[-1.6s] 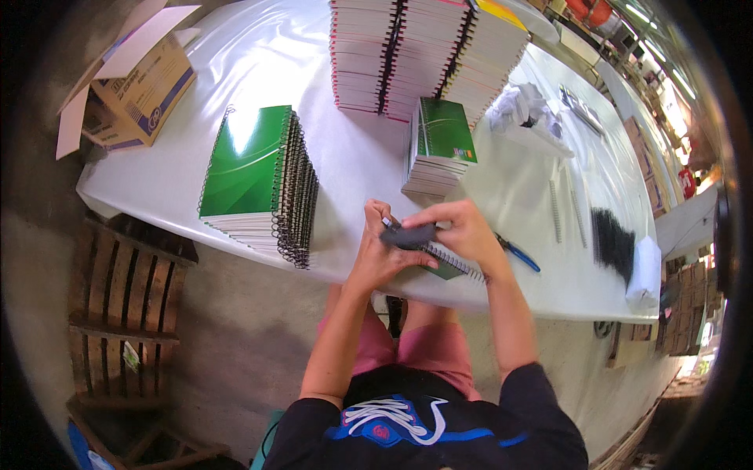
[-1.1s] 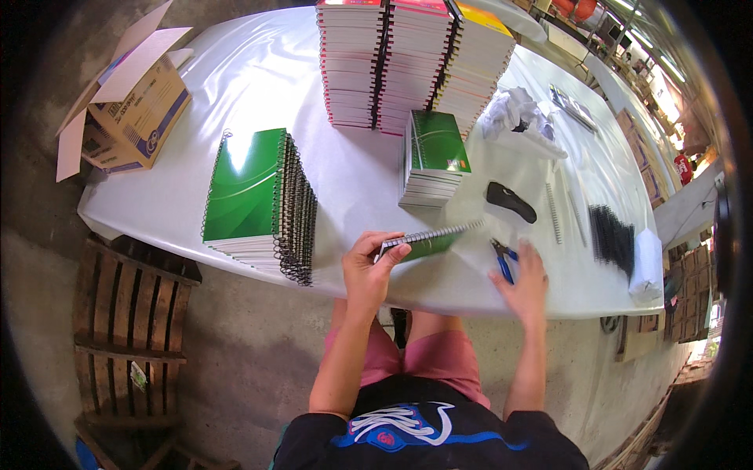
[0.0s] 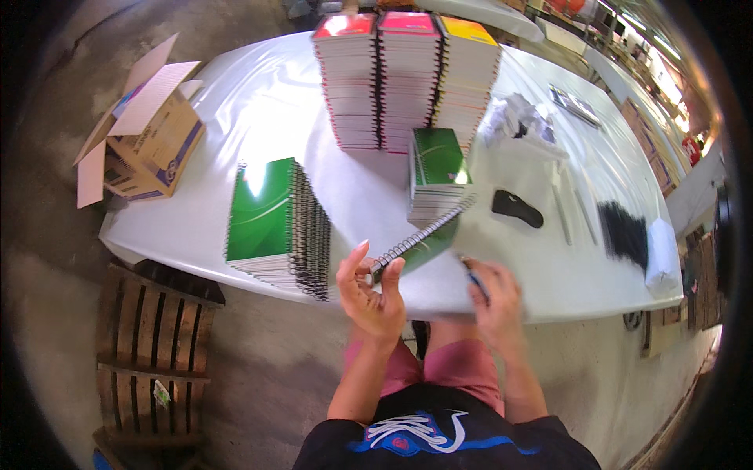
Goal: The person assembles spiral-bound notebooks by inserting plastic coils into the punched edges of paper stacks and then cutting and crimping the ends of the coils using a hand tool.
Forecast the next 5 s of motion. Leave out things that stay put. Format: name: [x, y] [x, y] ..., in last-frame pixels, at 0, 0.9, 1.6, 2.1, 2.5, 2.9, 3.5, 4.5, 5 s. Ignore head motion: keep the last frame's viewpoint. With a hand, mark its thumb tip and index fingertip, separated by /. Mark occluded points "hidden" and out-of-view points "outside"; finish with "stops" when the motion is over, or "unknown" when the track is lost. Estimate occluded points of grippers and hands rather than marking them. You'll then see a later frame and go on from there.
black rubber pad: [516, 208] [516, 208] [516, 208] [516, 208] [516, 208] [516, 208] [516, 208] [502, 284] [457, 272]
blue-handled pliers: [475, 280] [522, 271] stops
green notebook: [419, 244] [250, 210] [261, 205] stops
green notebook: [440, 156] [440, 156] [450, 155] [417, 230] [424, 265] [422, 273] [425, 272] [440, 275] [431, 267]
black spiral coil: [421, 234] [221, 215] [232, 203] stops
black spiral coil: [561, 215] [561, 215] [561, 215] [561, 215] [560, 196] [490, 271] [482, 277] [495, 291] [478, 283]
left hand: [400, 263]/[364, 244] [232, 245]/[218, 225] [191, 342]/[169, 309] [410, 240]/[407, 224] [450, 276]/[435, 260] [460, 276]/[440, 266] [455, 283]/[440, 263] [460, 286]/[430, 267] [456, 282]/[425, 257]
right hand: [473, 290]/[474, 263] [281, 177]/[277, 133] [460, 163]/[482, 160] [495, 232]/[498, 221] [556, 208]/[562, 185] [481, 273]/[476, 264] [474, 287]/[466, 262] [489, 274]/[481, 263] [478, 260]/[462, 246]

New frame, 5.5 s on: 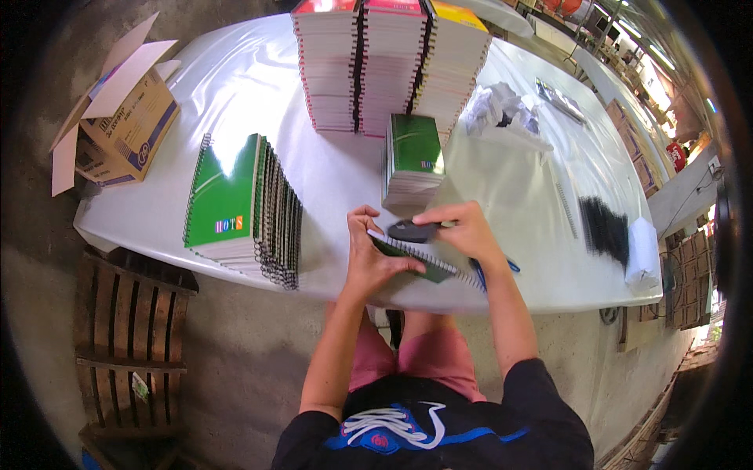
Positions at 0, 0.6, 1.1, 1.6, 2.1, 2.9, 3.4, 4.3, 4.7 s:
black rubber pad: [414, 230] [477, 199] [507, 208] stops
blue-handled pliers: [494, 268] [494, 268] [471, 260] [415, 295] [472, 259] hidden hidden [496, 255] [496, 255]
green notebook: [412, 258] [414, 263] [399, 237] [401, 226] [393, 248] [222, 219] [218, 188] stops
green notebook: [415, 143] [415, 143] [415, 143] [415, 143] [415, 143] [415, 143] [418, 143] [436, 214] [402, 259]
black spiral coil: [431, 258] [423, 255] [414, 227] [412, 223] [396, 226] [309, 196] [264, 181] hidden hidden
left hand: [421, 266]/[371, 227] [401, 245]/[376, 235] [399, 252]/[391, 233] [390, 258]/[388, 239] [340, 270]/[294, 247] [185, 249]/[178, 217] [195, 235]/[202, 211] [388, 196]/[384, 175] [404, 258]/[401, 254]
right hand: [431, 237]/[412, 224] [493, 221]/[486, 200] [460, 285]/[472, 254] [429, 304]/[408, 284] [458, 265]/[477, 231] [185, 192]/[141, 191] [432, 152]/[455, 144] [461, 223]/[474, 213] [546, 192]/[554, 177]

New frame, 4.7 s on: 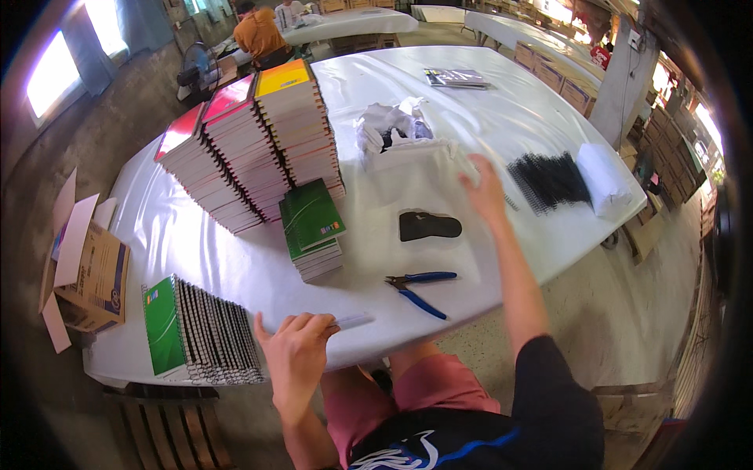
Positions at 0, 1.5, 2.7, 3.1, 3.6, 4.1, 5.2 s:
black rubber pad: [428, 226] [428, 226] [397, 325] [361, 312] [332, 333] [425, 223] [441, 228]
blue-handled pliers: [416, 289] [416, 289] [416, 289] [416, 289] [416, 289] [416, 289] [348, 365]
green notebook: [334, 324] [338, 325] [349, 339] [342, 331] [349, 332] [352, 327] [310, 320]
black spiral coil: [504, 194] [376, 313] [419, 328] [388, 330] [363, 332] [352, 321] [311, 307]
left hand: [331, 325]/[328, 323] [377, 321]/[341, 315] [365, 336]/[333, 333] [356, 329]/[319, 321] [365, 328]/[305, 311] [331, 315]/[317, 315] [314, 337]/[295, 331]
right hand: [462, 185]/[465, 165] [388, 318]/[374, 312] [395, 327]/[376, 331] [376, 312]/[350, 311] [349, 309]/[328, 306] [443, 232]/[431, 217] [351, 373]/[331, 350]

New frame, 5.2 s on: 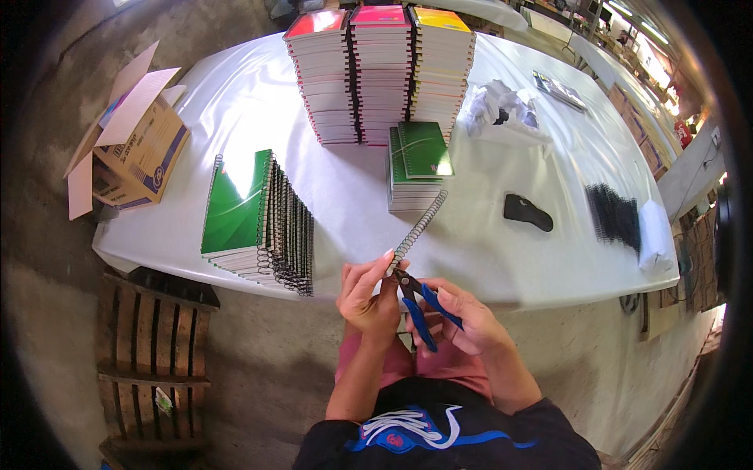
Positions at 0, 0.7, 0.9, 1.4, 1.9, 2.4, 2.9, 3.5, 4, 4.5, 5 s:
blue-handled pliers: [422, 303] [514, 255] stops
green notebook: [406, 244] [352, 275] [240, 194] [232, 209] stops
green notebook: [425, 149] [425, 149] [425, 149] [425, 149] [425, 149] [428, 148] [421, 218] [392, 269] stops
black spiral coil: [418, 230] [348, 255] [207, 174] [204, 209] stops
small bunch of black coils: hidden hidden hidden hidden hidden hidden hidden [580, 196] [556, 182] [574, 205] [574, 205]
left hand: [394, 265]/[384, 251] [325, 308]/[277, 294] [206, 254]/[179, 247] [195, 226]/[202, 202] [195, 242]/[208, 203] [187, 426]/[143, 364] [404, 229]/[401, 215] [422, 273]/[398, 259] [430, 268]/[410, 259] [433, 266]/[412, 253] [434, 263]/[411, 254]
right hand: [421, 312]/[410, 283] [419, 243]/[429, 181] [287, 153]/[287, 117] [257, 130]/[246, 147] [258, 132]/[249, 155] [434, 152]/[452, 147] [452, 252]/[459, 224] [580, 209]/[583, 194] [559, 201]/[549, 170] [450, 263]/[443, 254] [455, 264]/[448, 254]

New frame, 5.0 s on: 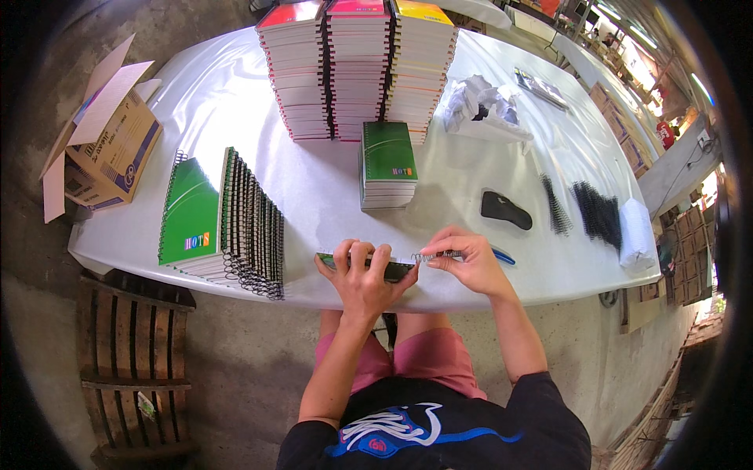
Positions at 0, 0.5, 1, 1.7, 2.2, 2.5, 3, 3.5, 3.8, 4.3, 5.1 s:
black rubber pad: [506, 210] [506, 210] [506, 210] [435, 288] [412, 252] [416, 281] [373, 241] [387, 228] [507, 200] stops
blue-handled pliers: [500, 255] [500, 255] [500, 255] [500, 255] [500, 255] [500, 255] [500, 255] [500, 255] [500, 255] [455, 276] [410, 310]
green notebook: [369, 266] [368, 269] [374, 264] [382, 270] [377, 269] [373, 262] [374, 259] [385, 266] [389, 261] [374, 239] [373, 234]
black spiral coil: [438, 255] [428, 264] [429, 265] [454, 285] [430, 276] [420, 279] [391, 263] [392, 259] [400, 249] [385, 229] [394, 231]
left hand: [409, 263]/[385, 255] [412, 269]/[382, 259] [409, 269]/[383, 260] [405, 276]/[376, 265] [397, 275]/[373, 261] [400, 275]/[365, 251] [395, 275]/[337, 233] [384, 258]/[343, 236] [361, 238]/[357, 243] [369, 253]/[356, 235] [384, 263]/[377, 253]
right hand: [431, 265]/[424, 254] [425, 266]/[419, 257] [425, 267]/[413, 255] [454, 266]/[443, 256] [436, 264]/[423, 257] [426, 250]/[408, 241] [405, 256]/[383, 245] [425, 229]/[404, 215] [504, 224]/[507, 199] [446, 287]/[449, 257] [425, 307]/[407, 287]

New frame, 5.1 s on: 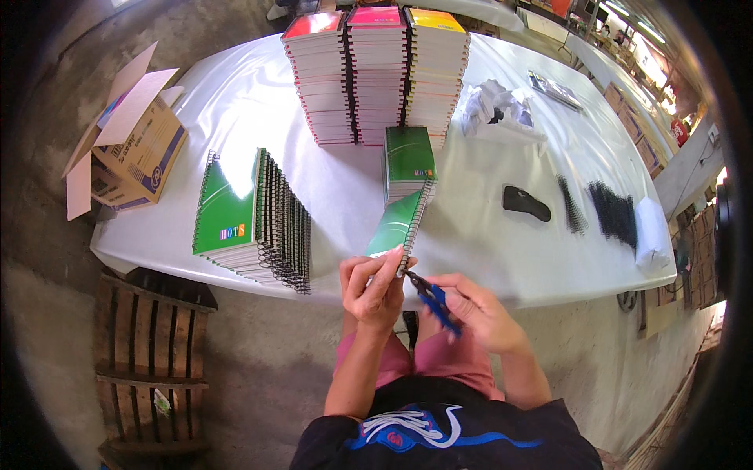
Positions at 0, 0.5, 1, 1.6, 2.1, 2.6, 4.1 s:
blue-handled pliers: [431, 298] [486, 253] [497, 262] stops
green notebook: [397, 228] [382, 244] [256, 127] [215, 211] [227, 196] stops
green notebook: [409, 154] [409, 154] [409, 154] [409, 154] [409, 154] [416, 151] [392, 262]
black spiral coil: [415, 226] [383, 227] [236, 138] [255, 215] [264, 197] stops
left hand: [406, 259]/[400, 247] [354, 271]/[310, 258] [182, 279]/[155, 258] [207, 259]/[196, 219] [209, 247]/[205, 217] [180, 367]/[149, 338] [425, 262]/[403, 251]
right hand: [445, 299]/[428, 280] [472, 262]/[482, 235] [304, 79]/[295, 47] [224, 122]/[216, 104] [260, 108]/[245, 129] [411, 146]/[434, 133] [497, 239]/[486, 215]

